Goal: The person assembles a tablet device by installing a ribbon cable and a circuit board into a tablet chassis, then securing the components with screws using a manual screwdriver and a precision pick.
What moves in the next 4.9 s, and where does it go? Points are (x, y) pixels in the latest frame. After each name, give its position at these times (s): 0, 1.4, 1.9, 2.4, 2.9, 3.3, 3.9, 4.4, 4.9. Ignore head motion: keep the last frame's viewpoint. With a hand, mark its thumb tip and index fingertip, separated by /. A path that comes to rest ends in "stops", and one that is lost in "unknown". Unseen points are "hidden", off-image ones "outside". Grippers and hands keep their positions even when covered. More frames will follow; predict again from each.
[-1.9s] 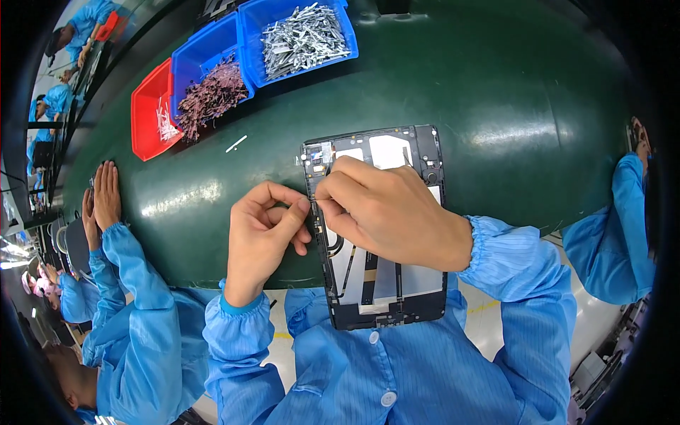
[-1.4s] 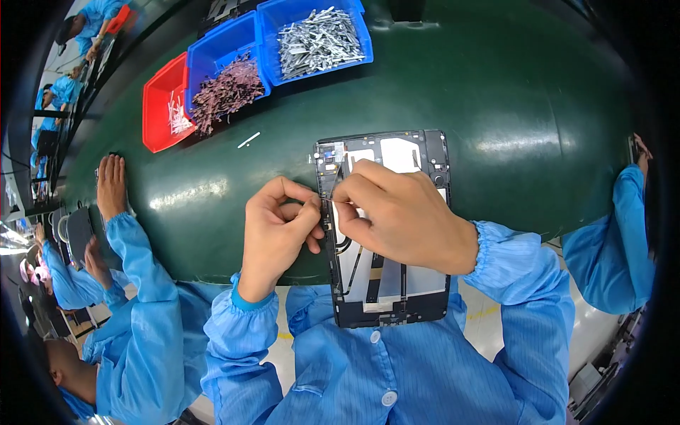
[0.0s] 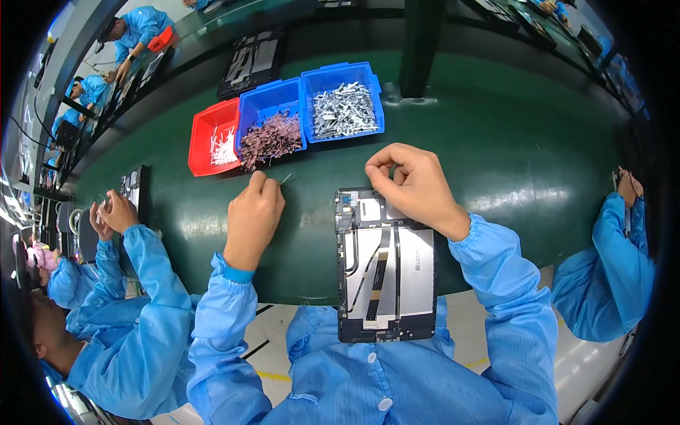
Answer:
open tablet chassis on black foam pad: (386, 266) (386, 266) (386, 266) (386, 276) (315, 186) (313, 188) (319, 194) (322, 196) (324, 197)
thin white plastic strip: (285, 180) (228, 152) hidden hidden hidden hidden hidden hidden hidden
small silver button strip: (368, 168) (370, 168) (397, 192) (408, 228) (388, 266) (345, 257) (346, 268) (350, 271) (356, 269)
left hand: (273, 190)/(273, 185) (222, 158)/(230, 165) (302, 244)/(295, 220) (381, 263)/(383, 256) (336, 235)/(331, 227) (338, 231)/(329, 225) (344, 241)/(334, 229) (345, 242)/(332, 229) (345, 238)/(332, 220)
right hand: (375, 172)/(375, 170) (376, 180)/(376, 173) (400, 195)/(402, 193) (415, 227)/(417, 225) (400, 267)/(399, 251) (350, 256)/(354, 250) (352, 265)/(357, 258) (353, 267)/(363, 264) (358, 263)/(368, 266)

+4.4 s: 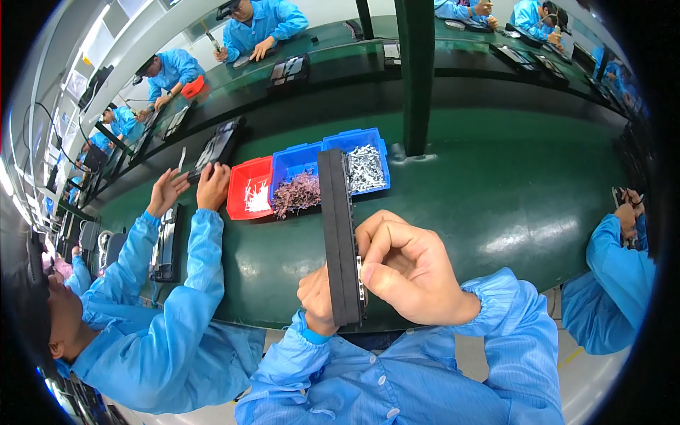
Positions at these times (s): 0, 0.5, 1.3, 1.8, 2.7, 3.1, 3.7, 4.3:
left hand: (359, 275)/(348, 263) (359, 271)/(348, 255) (356, 272)/(352, 256) (359, 271)/(347, 249) (361, 271)/(352, 255) stops
right hand: (362, 275)/(369, 274) (365, 272)/(373, 275) (372, 264)/(370, 241) (366, 285)/(366, 239) (361, 288)/(360, 236) (364, 287)/(362, 235) stops

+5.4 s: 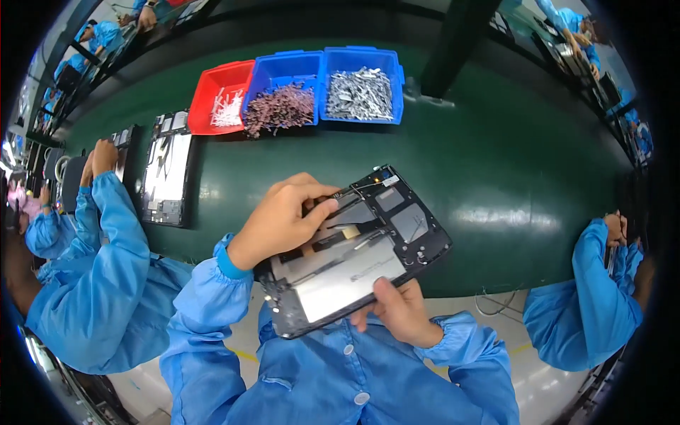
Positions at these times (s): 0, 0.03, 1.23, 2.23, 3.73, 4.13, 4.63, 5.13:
open tablet chassis on black foam pad: (353, 253) (354, 253) (395, 220) (394, 220) (494, 101) (483, 61) (435, 39) (435, 39)
left hand: (340, 209)/(340, 191) (338, 209)/(340, 194) (339, 206)/(336, 199) (349, 212)/(337, 202) (363, 227)/(364, 218) (313, 172)/(312, 163) (280, 133)/(276, 128) (270, 131)/(268, 121)
right hand: (380, 278)/(357, 276) (375, 284)/(349, 283) (437, 222)/(441, 194) (435, 220)/(443, 193) (496, 152)/(516, 130) (493, 93)/(508, 87) (486, 116)/(495, 106) (457, 134)/(463, 122)

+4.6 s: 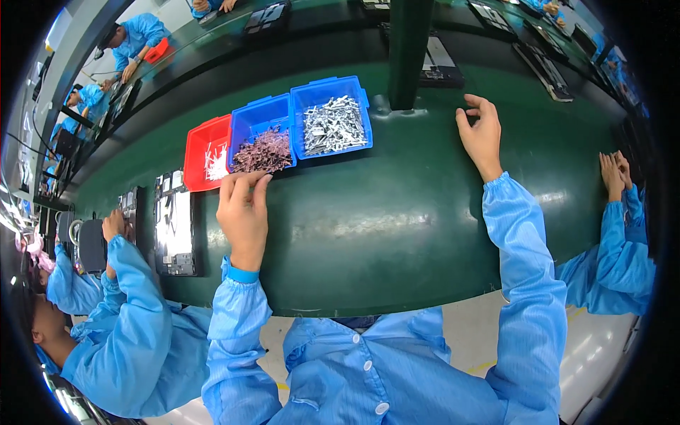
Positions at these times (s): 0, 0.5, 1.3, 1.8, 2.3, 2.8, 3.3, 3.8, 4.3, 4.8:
open tablet chassis on white-edged foam pad: (543, 72) (543, 72) (543, 72) (543, 72) (543, 72) (543, 72) (508, 49) (504, 52) (488, 80) (438, 246)
thin pinkish-brown ribbon cable: (258, 173) (256, 170) (350, 231) (351, 230) (360, 227) (352, 231) (375, 229) (375, 227) (374, 227) (399, 244)
left hand: (265, 178)/(261, 175) (256, 179)/(252, 169) (345, 239)/(346, 224) (347, 237)/(348, 223) (343, 234)/(344, 228) (330, 236)/(331, 229) (355, 236)/(356, 228) (356, 236)/(356, 229) (354, 236)/(355, 228) (381, 251)/(382, 241)
right hand: (462, 110)/(469, 97) (434, 138)/(437, 125) (361, 239)/(358, 231) (361, 236)/(362, 232) (366, 233)/(368, 226) (519, 96)/(524, 91) (525, 78)/(517, 78) (517, 63)/(502, 71) (501, 93)/(495, 100) (432, 327)/(416, 358)

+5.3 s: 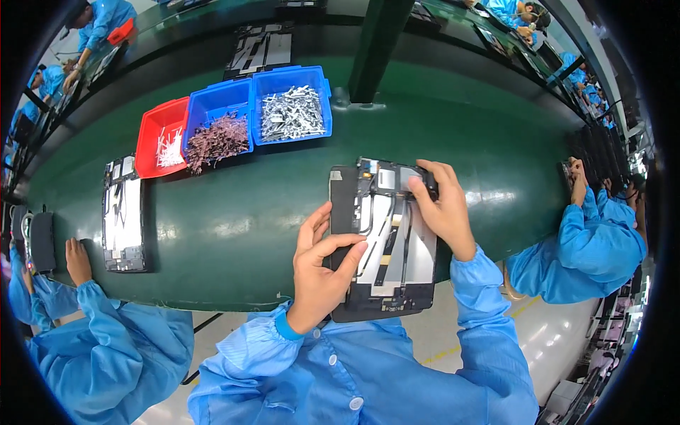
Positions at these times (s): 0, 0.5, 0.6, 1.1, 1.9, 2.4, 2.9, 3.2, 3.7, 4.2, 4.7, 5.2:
open tablet chassis on white-edged foam pad: (387, 240) (358, 263) (354, 269) (348, 273) stops
thin pinkish-brown ribbon cable: (374, 241) (360, 267) (357, 279) (323, 278) (308, 238) (301, 244) (302, 244) (301, 246) (308, 243) hidden hidden hidden
left hand: (364, 247)/(363, 238) (348, 275)/(348, 267) (346, 286)/(344, 277) (302, 279)/(301, 269) (293, 251)/(290, 237) (293, 245)/(290, 245) (292, 246)/(291, 247) (292, 248)/(289, 247) (298, 246)/(291, 242) (303, 243)/(297, 237) (283, 222)/(275, 224) (283, 218)/(275, 222)
right hand: (415, 181)/(424, 164) (374, 205)/(392, 189) (367, 213)/(388, 195) (328, 287)/(325, 259) (320, 246)/(319, 239) (316, 252)/(322, 247) (316, 252)/(327, 249) (319, 251)/(317, 246) (329, 250)/(332, 246) (317, 209)/(319, 204) (314, 124)/(319, 119) (309, 122)/(309, 119)

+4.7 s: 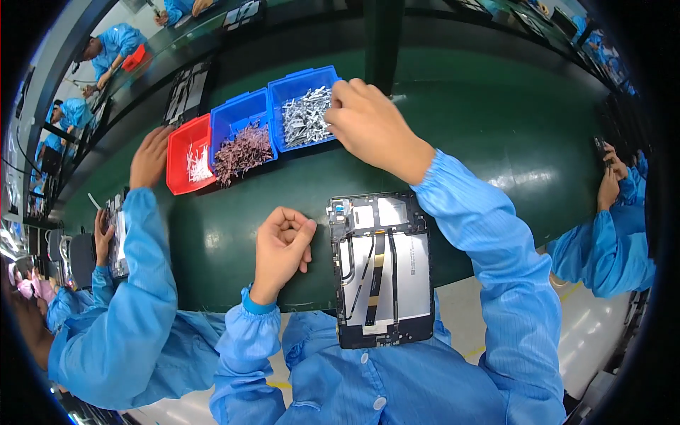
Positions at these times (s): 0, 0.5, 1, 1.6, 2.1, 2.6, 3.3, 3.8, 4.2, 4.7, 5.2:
open tablet chassis on white-edged foam pad: (381, 270) (381, 270) (381, 270) (381, 270) (381, 270) (381, 270) (382, 278) (310, 191) (297, 200) (299, 200) (305, 207)
small silver button strip: hidden hidden (323, 122) (305, 146) (350, 204) (408, 222) (404, 234) (366, 266) (323, 275) (321, 287) (329, 288)
left hand: (315, 224)/(308, 226) (315, 219)/(308, 223) (297, 147)/(295, 146) (298, 151)/(300, 151) (235, 177)/(241, 175) (318, 264)/(305, 238) (373, 272)/(374, 270) (330, 247)/(320, 231) (324, 241)/(314, 236) (327, 246)/(314, 238) (329, 253)/(316, 238)
right hand: (335, 124)/(340, 118) (331, 123)/(330, 119) (332, 122)/(333, 118) (316, 152)/(316, 143) (357, 213)/(355, 206) (411, 224)/(412, 221) (408, 236)/(410, 234) (380, 267)/(378, 250) (331, 276)/(337, 273) (323, 286)/(336, 278) (333, 287)/(346, 285)

